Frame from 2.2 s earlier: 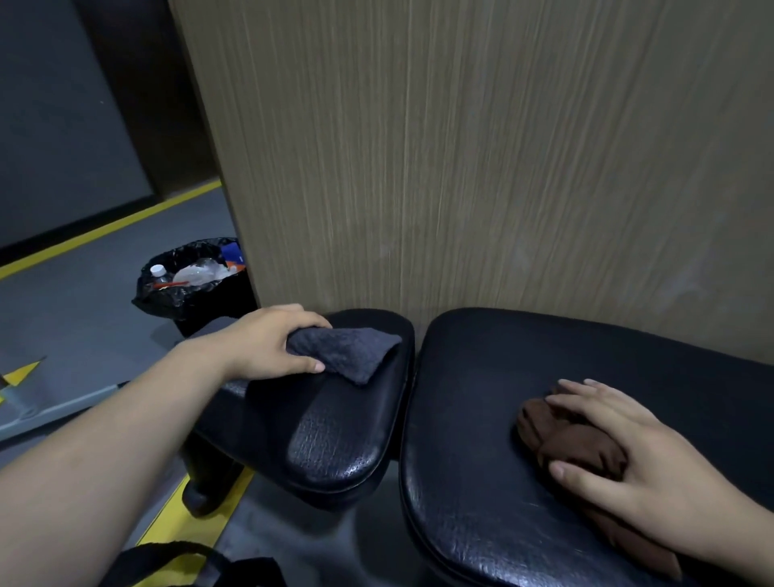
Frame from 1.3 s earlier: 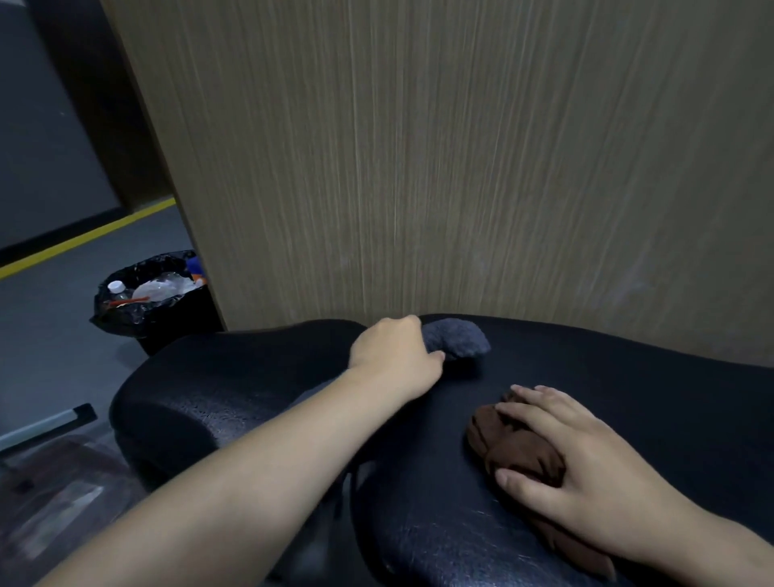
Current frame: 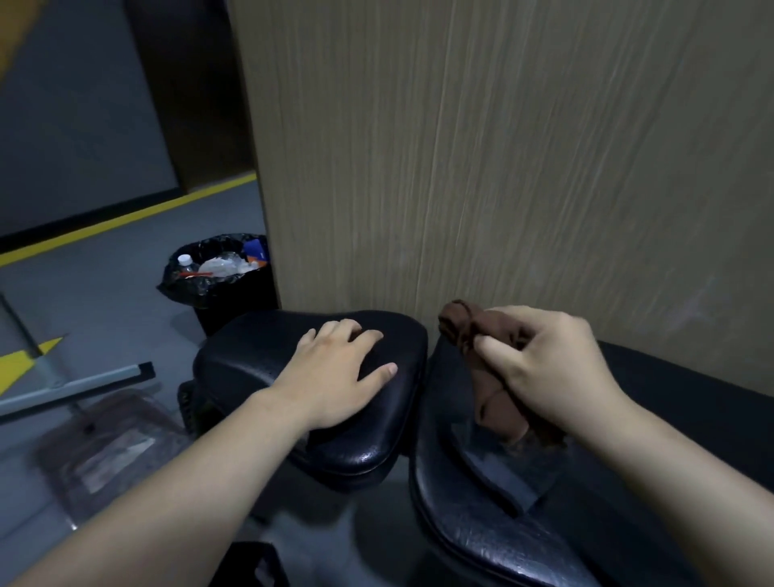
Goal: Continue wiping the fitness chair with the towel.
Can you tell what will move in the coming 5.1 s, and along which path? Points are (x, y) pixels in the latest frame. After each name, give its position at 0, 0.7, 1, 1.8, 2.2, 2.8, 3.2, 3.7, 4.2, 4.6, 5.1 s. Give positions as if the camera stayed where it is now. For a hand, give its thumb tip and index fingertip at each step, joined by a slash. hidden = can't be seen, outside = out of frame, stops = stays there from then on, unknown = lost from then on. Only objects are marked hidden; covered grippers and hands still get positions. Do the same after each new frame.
brown towel: (490, 375) (344, 382) (368, 350) (361, 340) (370, 310) (283, 305) (211, 319) (251, 335) (247, 413) (309, 446) (378, 350)
left hand: (396, 362)/(381, 328) (295, 361)/(288, 323) (291, 359)/(284, 320) (303, 353)/(297, 320) (293, 360)/(287, 326) (262, 348)/(253, 315) (183, 335)/(185, 310) (148, 360)/(172, 330) (213, 374)/(235, 347) (300, 374)/(308, 349) (294, 378)/(306, 350)
right hand: (483, 339)/(471, 334) (321, 384)/(357, 332) (349, 353)/(386, 313) (355, 361)/(367, 313) (369, 318)/(374, 293) (271, 305)/(286, 294) (197, 323)/(212, 322) (160, 377)/(173, 382) (240, 440)/(235, 365) (316, 471)/(309, 393) (388, 353)/(402, 339)

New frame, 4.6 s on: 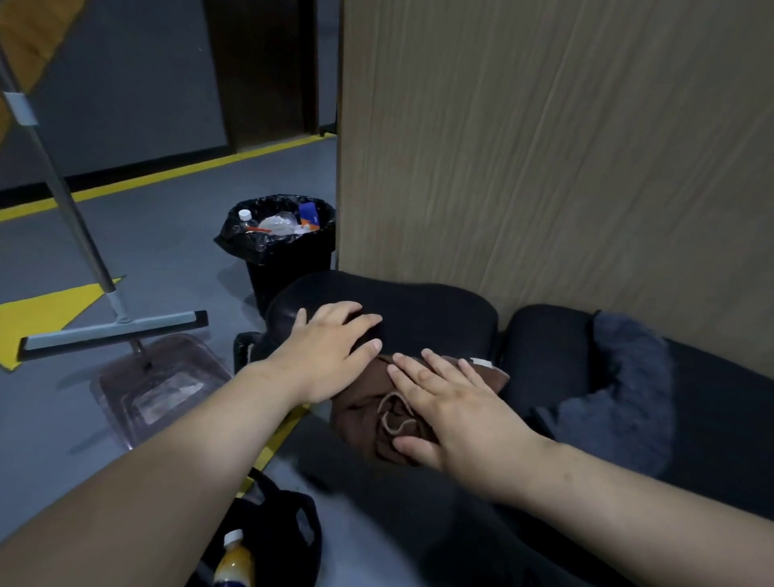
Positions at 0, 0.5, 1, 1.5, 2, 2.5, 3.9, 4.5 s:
brown towel: (387, 409) (448, 324) (435, 320) (391, 289) (292, 293) (354, 356) (270, 296) (288, 321)
left hand: (375, 337)/(379, 314) (368, 340)/(378, 314) (354, 326)/(363, 311) (321, 311)/(321, 297) (259, 273)/(256, 263) (331, 269)/(331, 259) (210, 255)/(210, 252) (265, 275)/(273, 268)
right hand: (393, 434)/(388, 357) (460, 328)/(472, 316) (446, 327)/(450, 295) (398, 292)/(407, 274) (295, 290)/(302, 273) (356, 372)/(369, 348) (265, 277)/(287, 282) (280, 356)/(290, 285)

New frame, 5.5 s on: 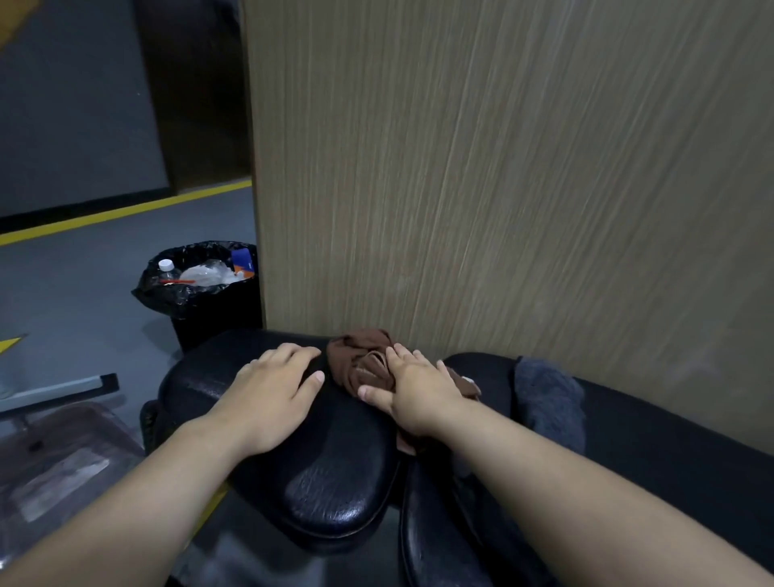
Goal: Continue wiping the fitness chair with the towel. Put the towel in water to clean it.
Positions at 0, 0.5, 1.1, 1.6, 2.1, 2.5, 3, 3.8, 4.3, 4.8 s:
brown towel: (369, 363) (323, 400) (339, 393) (335, 394) (347, 396) (346, 405) (488, 422) hidden hidden hidden
left hand: (320, 370)/(319, 345) (310, 366)/(316, 348) (308, 418)/(305, 391) (323, 411)/(333, 375) (317, 405)/(333, 376) (313, 414)/(330, 391) (435, 435)/(456, 401) unknown
right hand: (358, 387)/(389, 341) (312, 440)/(322, 342) (382, 416)/(377, 387) (338, 429)/(329, 367) (373, 421)/(363, 388) (376, 428)/(367, 394) (532, 463)/(510, 415) unknown

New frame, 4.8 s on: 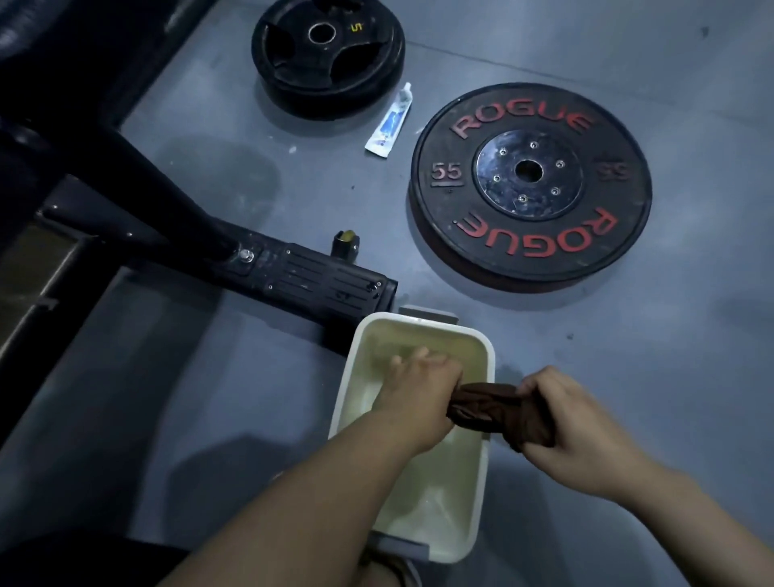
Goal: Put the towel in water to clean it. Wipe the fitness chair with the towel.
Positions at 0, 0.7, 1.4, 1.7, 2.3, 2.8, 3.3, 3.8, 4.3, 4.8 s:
brown towel: (499, 411) (504, 413) (477, 418) stops
left hand: (448, 400)/(455, 388) (469, 426)/(469, 383) (443, 398)/(422, 292) outside unknown
right hand: (521, 442)/(519, 401) (499, 442)/(500, 386) (487, 434)/(490, 314) outside/(71, 311) unknown

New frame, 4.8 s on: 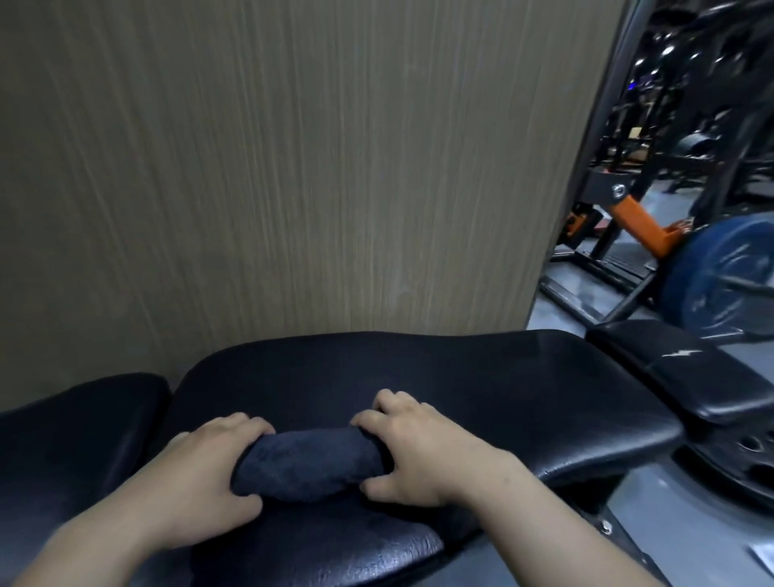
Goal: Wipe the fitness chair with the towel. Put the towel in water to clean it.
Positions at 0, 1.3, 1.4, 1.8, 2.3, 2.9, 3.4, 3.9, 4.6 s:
dark gray towel: (310, 464) (653, 515) (709, 554) outside outside outside outside outside outside
left hand: (260, 494)/(283, 447) (597, 533)/(577, 485) (654, 567)/(631, 514) outside outside outside outside outside outside
right hand: (360, 482)/(349, 423) outside/(729, 527) outside outside outside outside outside outside outside

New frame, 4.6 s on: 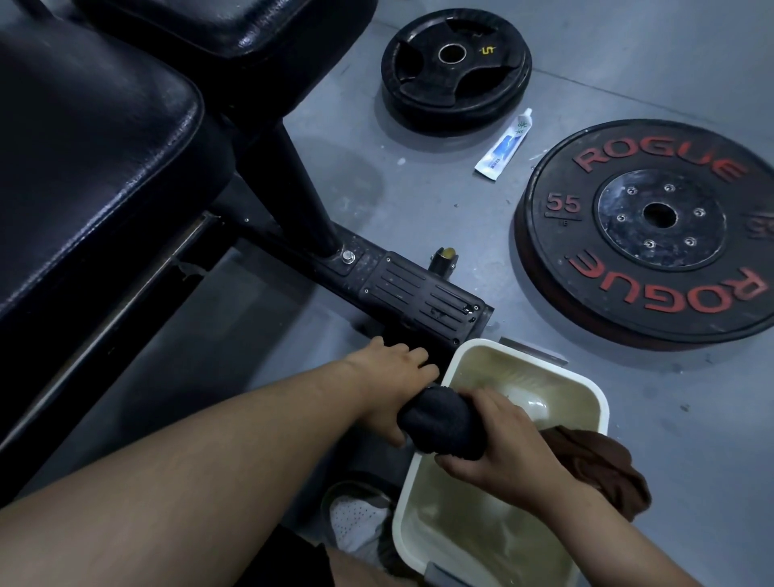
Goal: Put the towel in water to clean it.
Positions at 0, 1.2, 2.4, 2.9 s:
left hand: (405, 440)/(423, 380) (404, 451)/(419, 377) (393, 446)/(418, 369) (400, 444)/(435, 352)
right hand: (437, 458)/(447, 403) (408, 440)/(437, 384) (427, 462)/(449, 393) (420, 460)/(443, 376)

